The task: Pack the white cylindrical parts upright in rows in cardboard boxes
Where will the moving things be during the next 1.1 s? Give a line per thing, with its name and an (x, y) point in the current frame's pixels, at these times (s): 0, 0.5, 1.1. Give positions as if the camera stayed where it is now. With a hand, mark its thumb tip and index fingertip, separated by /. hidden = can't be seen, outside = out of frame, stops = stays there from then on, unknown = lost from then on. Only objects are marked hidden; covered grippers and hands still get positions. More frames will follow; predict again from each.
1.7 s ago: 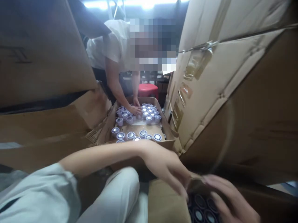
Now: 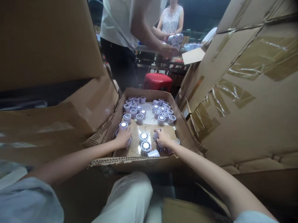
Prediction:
pair of white cylindrical parts: (124, 131) (126, 133) (131, 127)
pair of white cylindrical parts: (158, 138) (164, 130) (165, 126)
left hand: (127, 149)/(132, 134) (126, 150)/(131, 135) (131, 137)/(133, 129)
right hand: (158, 139)/(154, 131) (163, 127)/(163, 120) (164, 124)/(165, 118)

